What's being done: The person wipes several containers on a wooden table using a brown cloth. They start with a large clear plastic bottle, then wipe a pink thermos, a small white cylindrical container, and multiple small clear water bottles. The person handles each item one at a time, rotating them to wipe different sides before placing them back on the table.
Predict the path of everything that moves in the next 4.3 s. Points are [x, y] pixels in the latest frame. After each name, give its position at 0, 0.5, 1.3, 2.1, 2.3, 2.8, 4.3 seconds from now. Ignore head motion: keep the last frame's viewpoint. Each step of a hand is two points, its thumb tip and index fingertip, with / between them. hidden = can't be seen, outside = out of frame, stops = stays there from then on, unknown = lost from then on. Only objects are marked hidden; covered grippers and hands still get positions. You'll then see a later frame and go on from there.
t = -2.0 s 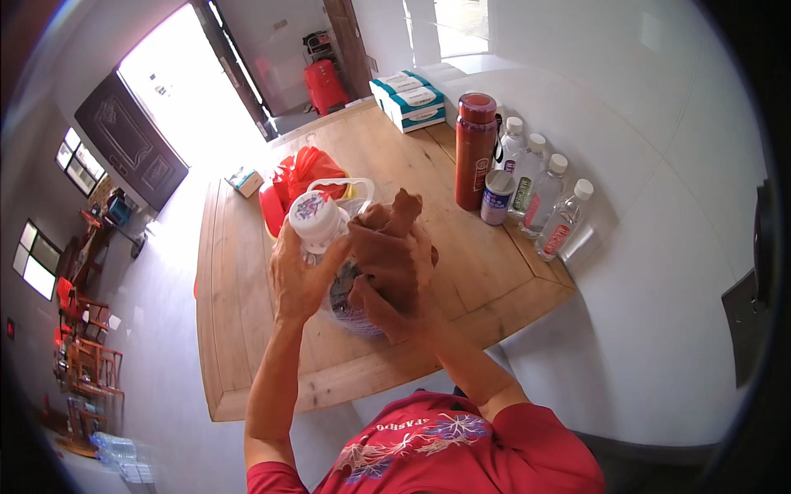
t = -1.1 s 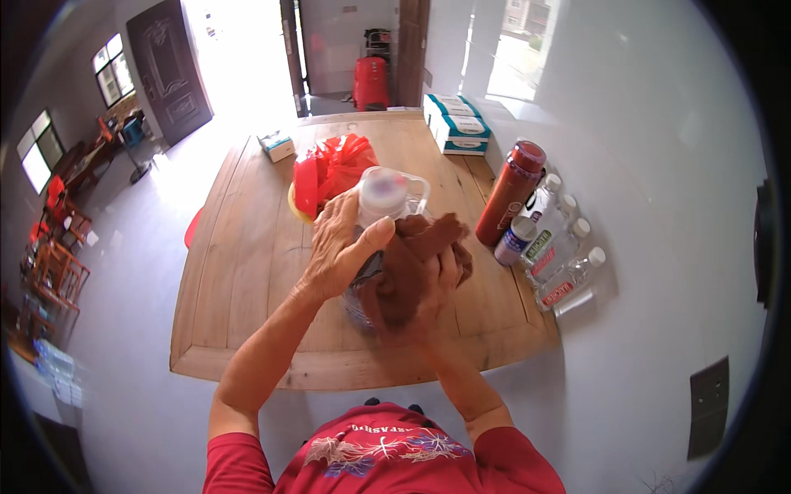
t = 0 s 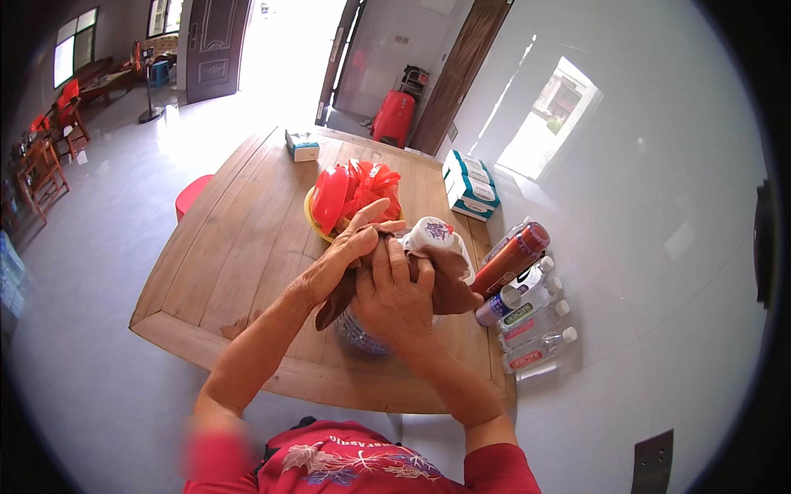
large clear plastic bottle: [402, 290] [395, 308] [408, 281] [401, 276] [378, 278] stops
brown cloth: [408, 282] [453, 228] [462, 264] [355, 319] [337, 327] [319, 298] [399, 283]
left hand: [371, 226]/[390, 205] [409, 300]/[408, 228] [411, 305]/[405, 231] [359, 311]/[356, 291] [347, 321]/[344, 296] [360, 301]/[356, 276] [409, 298]/[412, 273]
right hand: [360, 283]/[367, 257] [426, 245]/[433, 212] [456, 265]/[464, 231] [369, 358]/[373, 290] [356, 316]/[341, 272] [431, 241]/[444, 207] [460, 258]/[445, 239]

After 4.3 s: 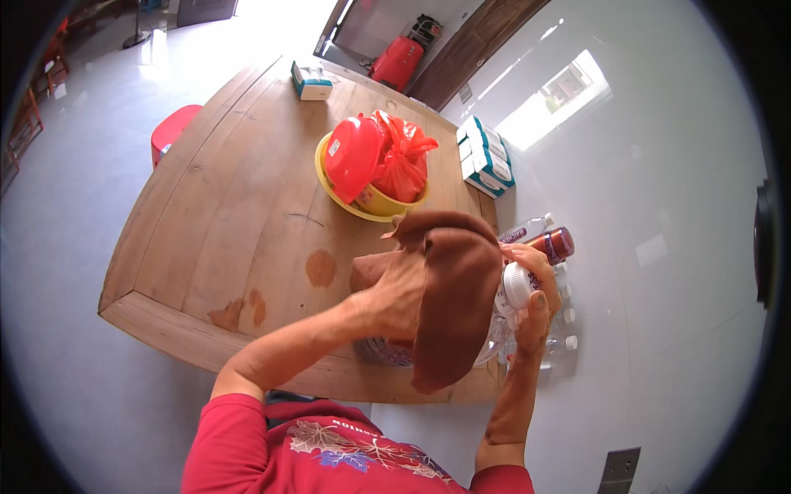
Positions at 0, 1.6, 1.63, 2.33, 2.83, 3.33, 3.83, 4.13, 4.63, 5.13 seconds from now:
large clear plastic bottle: [476, 315] [450, 314] [452, 311] [458, 273] [467, 276] [461, 290] [500, 354] [512, 355] [501, 319] [499, 342]
brown cloth: [447, 290] [374, 281] [372, 288] [389, 289] [418, 237] [387, 252] [411, 347] [510, 312] [451, 284] [407, 312]
left hand: [459, 311]/[464, 280] [401, 303]/[388, 276] [398, 298]/[388, 275] [418, 317]/[421, 308] [442, 270]/[443, 253] [370, 259]/[380, 247] [429, 379]/[438, 343] [508, 341]/[528, 309] [478, 296]/[483, 284] [425, 351]/[429, 332]
right hand: [541, 292]/[515, 256] [535, 251]/[529, 223] [535, 250]/[530, 223] [531, 216]/[533, 202] [536, 227]/[533, 207] [551, 253]/[532, 225] [549, 349]/[555, 324] [557, 345]/[564, 313] [558, 314]/[567, 288] [557, 312]/[567, 286]

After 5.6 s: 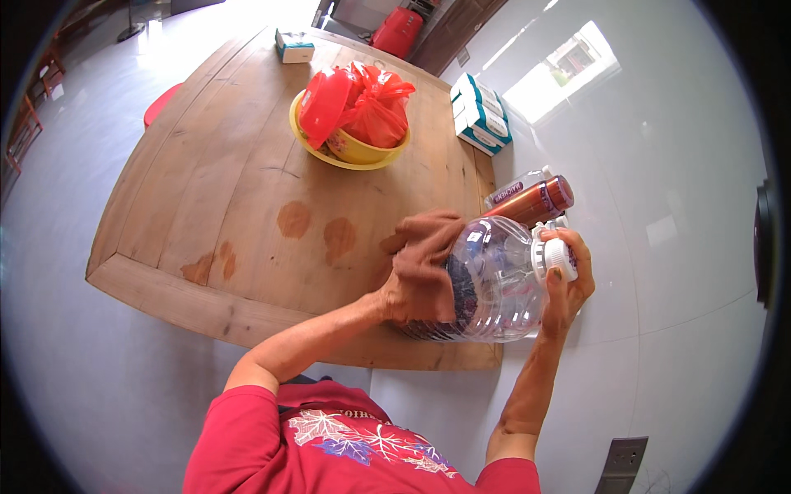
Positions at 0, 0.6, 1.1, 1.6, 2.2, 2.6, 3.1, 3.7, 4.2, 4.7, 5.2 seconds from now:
large clear plastic bottle: [482, 282] [466, 268] [477, 255] [481, 247] [461, 240] [503, 255] [493, 257] [485, 251] [474, 279] [479, 275] [472, 261]
brown cloth: [425, 263] [419, 233] [382, 270] [401, 274] [382, 248] [464, 230] [420, 225] [400, 265] [363, 249] [385, 251] [375, 290]
left hand: [461, 285]/[472, 242] [442, 235]/[441, 241] [403, 272]/[398, 284] [440, 310]/[430, 274] [405, 272]/[404, 242] [494, 263]/[496, 218] [433, 229]/[431, 225] [421, 246]/[415, 246] [392, 240]/[383, 234] [413, 274]/[405, 263] [378, 263]/[387, 272]
right hand: [551, 264]/[559, 231] [552, 236]/[562, 215] [564, 194]/[563, 186] [549, 201]/[559, 196] [529, 196]/[533, 179] [576, 220]/[574, 208] [589, 242]/[591, 234] [588, 232]/[587, 228] [576, 269]/[578, 262] [584, 272]/[579, 270] [582, 245]/[577, 249]

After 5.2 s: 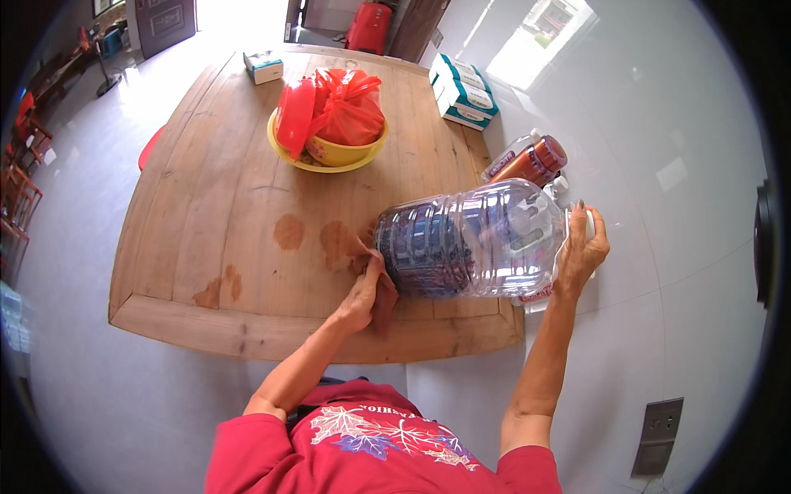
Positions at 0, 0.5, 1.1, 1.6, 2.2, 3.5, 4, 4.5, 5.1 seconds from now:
large clear plastic bottle: [472, 241] [472, 250] [415, 247] [421, 257] [460, 268] [453, 253] [431, 242] [282, 212] [234, 143]
brown cloth: [381, 287] [394, 225] [338, 244] [309, 294] [473, 362] [438, 292] [466, 275] [337, 272] [383, 197]
left hand: [378, 259]/[390, 266] [432, 265]/[436, 273] [344, 216]/[357, 218] [304, 287]/[315, 283] [458, 398]/[474, 337] [448, 253]/[434, 165] [429, 259]/[409, 180] [271, 206]/[199, 141] [235, 123]/[171, 85]
right hand: [581, 204]/[578, 210] [543, 206]/[558, 195] [445, 180]/[470, 152] [439, 185]/[480, 143] [484, 354]/[503, 339] [429, 268]/[431, 235] [446, 283]/[467, 247] [313, 276]/[326, 244] [360, 187]/[372, 168]

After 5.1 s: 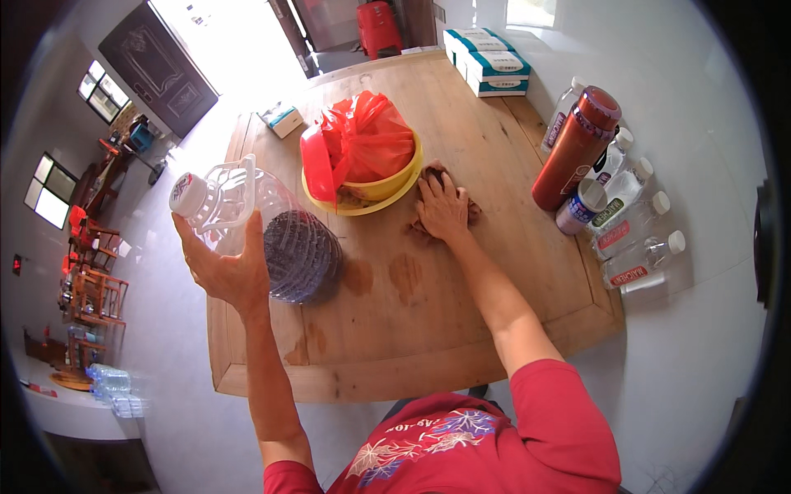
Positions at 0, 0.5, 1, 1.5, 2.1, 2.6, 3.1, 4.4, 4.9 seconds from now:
brown cloth: [442, 207] [500, 229] [573, 304] [530, 275] [522, 261] [537, 227] [511, 252] [485, 232] [535, 227]
pink-red thermos: [575, 149] [575, 149] [575, 149] [575, 149] [549, 132] [477, 203] [466, 229] [451, 205] [466, 214]
left hand: [251, 215]/[175, 214] [249, 194]/[181, 195] [242, 205]/[166, 213] [540, 190]/[508, 139] [569, 159]/[538, 116] [501, 234]/[459, 180] [497, 246]/[453, 191] [488, 250]/[456, 190] [493, 260]/[441, 195]
right hand: [416, 205]/[421, 182] [478, 221]/[489, 198] [561, 294]/[576, 272] [497, 287]/[507, 250] [496, 254]/[498, 226] [548, 206]/[544, 195] [452, 181]/[455, 174] [460, 168]/[452, 153] [493, 195]/[481, 178]

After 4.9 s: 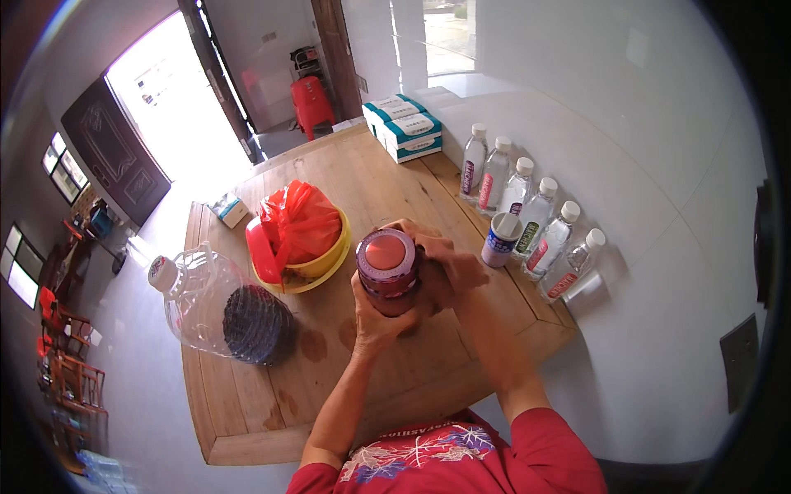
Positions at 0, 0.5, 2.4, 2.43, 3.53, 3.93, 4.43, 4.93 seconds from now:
brown cloth: [445, 272] [424, 324] [421, 321] [423, 323] [408, 340] [396, 316] [419, 333] [397, 341]
pink-red thermos: [389, 274] [391, 284] [387, 278] [385, 280] [367, 292] [363, 293] [376, 292] [374, 294]
left hand: [422, 308]/[367, 262] [416, 312]/[397, 275] [392, 284]/[348, 239] [389, 286]/[349, 241] [368, 299]/[350, 241] [381, 310]/[355, 246] [382, 309]/[357, 242] [383, 301]/[347, 242]
right hand: [402, 254]/[391, 242] [427, 285]/[423, 254] [411, 303]/[409, 291] [412, 303]/[410, 291] [402, 302]/[398, 298] [388, 242]/[370, 234] [395, 302]/[391, 296] [398, 330]/[413, 299]

